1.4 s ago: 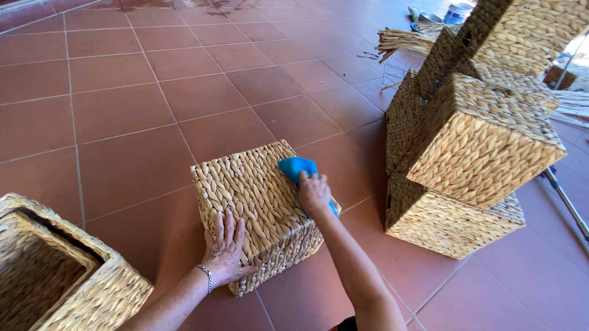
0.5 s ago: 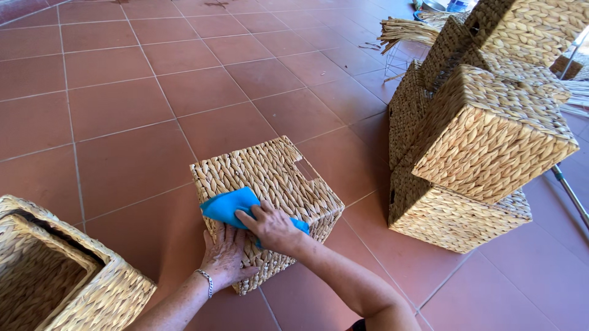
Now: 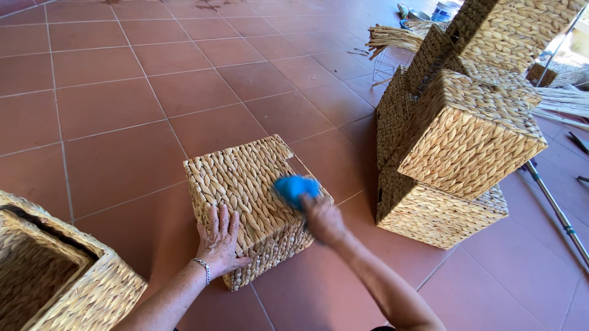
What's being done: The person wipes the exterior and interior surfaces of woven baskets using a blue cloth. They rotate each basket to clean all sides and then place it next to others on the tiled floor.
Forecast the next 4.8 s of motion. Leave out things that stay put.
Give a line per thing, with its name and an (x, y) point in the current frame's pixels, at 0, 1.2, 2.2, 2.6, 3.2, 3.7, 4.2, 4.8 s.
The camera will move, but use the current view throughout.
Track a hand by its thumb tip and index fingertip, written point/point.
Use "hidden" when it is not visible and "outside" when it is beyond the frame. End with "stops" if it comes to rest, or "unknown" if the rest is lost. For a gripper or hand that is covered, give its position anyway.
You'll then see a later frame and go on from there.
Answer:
blue cloth: (297, 191) (320, 221) (305, 190) (303, 261) (299, 235) (256, 240) (238, 248) (250, 271)
woven basket with handle slots: (256, 207) (234, 222) (231, 223) (236, 217) (246, 218) (242, 221) (235, 213) (225, 212)
left hand: (250, 265)/(233, 212) (233, 279)/(231, 216) (245, 271)/(240, 220) (244, 265)/(239, 216) (245, 246)/(236, 205) (247, 225)/(240, 199) (215, 208)/(210, 184) (213, 203)/(203, 183)
right hand: (312, 218)/(304, 199) (322, 227)/(317, 210) (303, 192)/(305, 177) (294, 255)/(292, 242) (284, 247)/(287, 233) (243, 255)/(250, 230) (241, 269)/(239, 235) (271, 296)/(262, 267)

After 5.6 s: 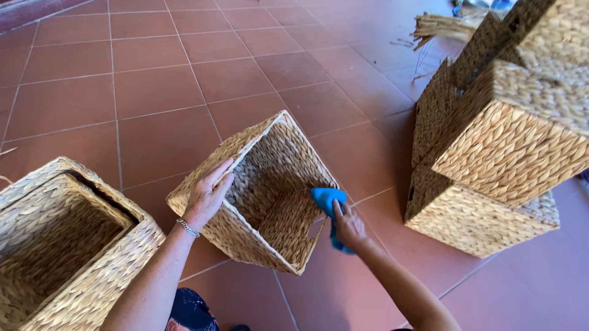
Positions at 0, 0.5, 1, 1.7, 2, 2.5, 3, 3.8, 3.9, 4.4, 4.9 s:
blue cloth: (330, 207) (314, 245) (327, 223) (324, 168) (350, 219) (324, 152) (354, 230) (266, 251) (283, 271) (332, 212) (313, 247)
woven basket with handle slots: (258, 193) (260, 191) (262, 201) (267, 211) (265, 210) (268, 213) (264, 210) (264, 198) (264, 202) (268, 201) (275, 203)
left hand: (233, 179)/(232, 162) (221, 177)/(219, 161) (245, 190)/(245, 173) (257, 207)/(258, 187) (249, 197)/(249, 180) (268, 213)/(269, 190) (246, 192)/(252, 178) (253, 197)/(253, 177) (255, 201)/(254, 178) (254, 199)/(254, 179) (258, 210)/(262, 188)
right hand: (335, 223)/(334, 200) (335, 255)/(318, 232) (330, 234)/(326, 216) (329, 174)/(335, 149) (350, 226)/(350, 205) (333, 167)/(337, 144) (354, 228)/(353, 217) (280, 268)/(267, 240) (297, 283)/(281, 262) (345, 230)/(331, 210) (331, 252)/(314, 245)

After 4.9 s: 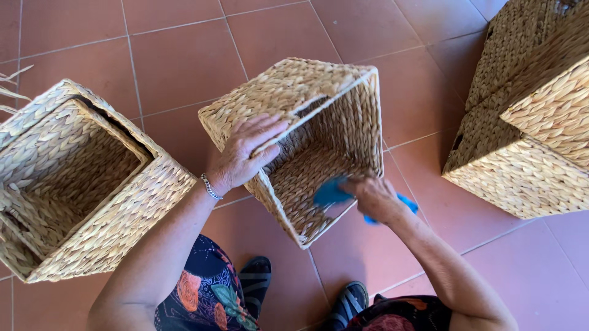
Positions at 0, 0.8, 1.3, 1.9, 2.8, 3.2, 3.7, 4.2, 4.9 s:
blue cloth: (337, 192) (358, 136) (317, 161) (314, 164) (282, 202) (335, 177) (339, 187) (282, 136) (303, 148)
woven basket with handle slots: (299, 145) (294, 156) (298, 151) (295, 153) (298, 155) (296, 158) (302, 155) (310, 151) (310, 160)
left hand: (280, 152)/(285, 126) (283, 160)/(288, 134) (283, 161)/(290, 136) (286, 162)/(293, 136) (284, 158)/(291, 134) (287, 155)/(292, 134) (292, 151)/(294, 128) (284, 157)/(291, 127) (288, 171)/(287, 119)
right hand: (356, 200)/(338, 190) (320, 136)/(315, 123) (322, 170)/(320, 161) (323, 175)/(319, 157) (290, 214)/(283, 202) (341, 188)/(340, 176) (354, 193)/(344, 187) (319, 152)/(298, 132) (328, 177)/(308, 153)

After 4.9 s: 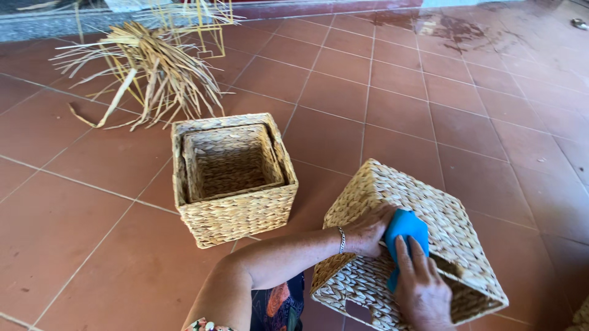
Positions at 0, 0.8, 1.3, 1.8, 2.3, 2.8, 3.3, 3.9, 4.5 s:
blue cloth: (406, 236) (396, 232) (438, 231) (481, 242) (469, 233) (448, 266) (458, 263) (411, 280) (452, 264)
woven basket with handle slots: (405, 250) (414, 243) (410, 242) (401, 241) (422, 262) (421, 258) (416, 251) (401, 245) (400, 223)
left hand: (379, 249)/(402, 208) (359, 232)/(397, 204) (389, 248)/(399, 214) (383, 250)/(383, 198) (397, 278)/(423, 218) (403, 221)/(392, 197) (378, 210)/(370, 208) (358, 282)/(386, 258) (378, 265)/(407, 239)
right hand: (416, 272)/(410, 242) (418, 265)/(407, 242) (457, 264)/(446, 241) (467, 250)/(479, 226) (425, 264)/(414, 235) (479, 275)/(481, 249) (449, 253)/(453, 231) (419, 314)/(413, 282) (452, 292)/(466, 274)

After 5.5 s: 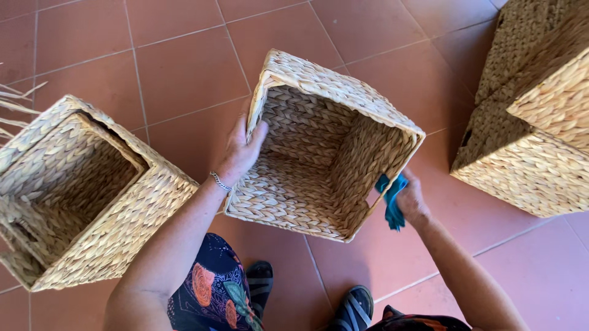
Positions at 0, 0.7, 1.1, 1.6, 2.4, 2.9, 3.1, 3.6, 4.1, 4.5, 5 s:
blue cloth: (392, 196) (377, 203) (328, 175) (337, 148) (316, 166) (359, 126) (292, 126) (324, 165) (298, 171) (335, 167) (351, 163)
woven basket with handle slots: (318, 147) (309, 146) (268, 130) (259, 123) (267, 140) (266, 143) (270, 149) (258, 145) (266, 152) (267, 145) (257, 138)
left hand: (267, 123)/(254, 99) (247, 119)/(243, 110) (295, 142)/(255, 101) (322, 162)/(287, 122) (212, 107)/(223, 128) (232, 120)/(229, 144) (232, 119)/(241, 137) (206, 98)/(211, 129) (218, 103)/(227, 129) (223, 92)/(240, 89) (254, 117)/(266, 126)
right hand: (388, 170)/(385, 162) (374, 178)/(372, 163) (331, 178)/(334, 157) (336, 152)/(339, 131) (309, 189)/(315, 167) (346, 144)/(360, 118) (288, 165)/(295, 139) (318, 190)/(324, 165) (313, 198)/(311, 174) (334, 193)/(340, 169) (344, 166)/(357, 153)

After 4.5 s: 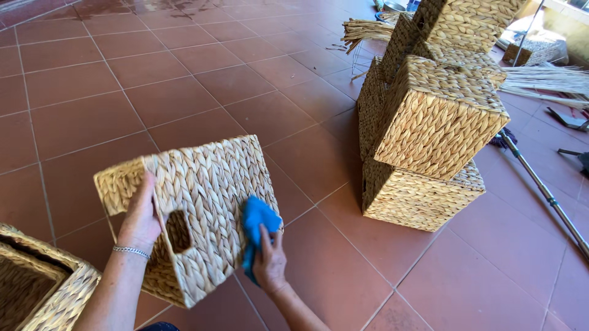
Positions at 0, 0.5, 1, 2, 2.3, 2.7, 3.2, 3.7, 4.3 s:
blue cloth: (259, 225) (274, 221) (305, 223) (190, 221) (271, 193) (198, 220) (203, 218) (272, 196) (281, 205)
woven basket with handle slots: (193, 216) (183, 211) (196, 208) (209, 197) (207, 199) (209, 197) (207, 200) (212, 197) (205, 208)
left hand: (147, 177)/(163, 173) (178, 193)/(190, 200) (164, 188)/(176, 194) (178, 214)/(189, 217) (182, 211)/(190, 226) (172, 212)/(187, 222) (178, 212)/(188, 220) (208, 216)/(203, 218) (188, 200)/(197, 204)
right hand: (263, 249)/(263, 225) (270, 224)/(278, 211) (303, 220)/(307, 210) (205, 251)/(192, 229) (273, 206)/(271, 189) (224, 238)/(211, 220) (221, 238)/(211, 220) (270, 213)/(270, 194) (281, 216)/(289, 197)

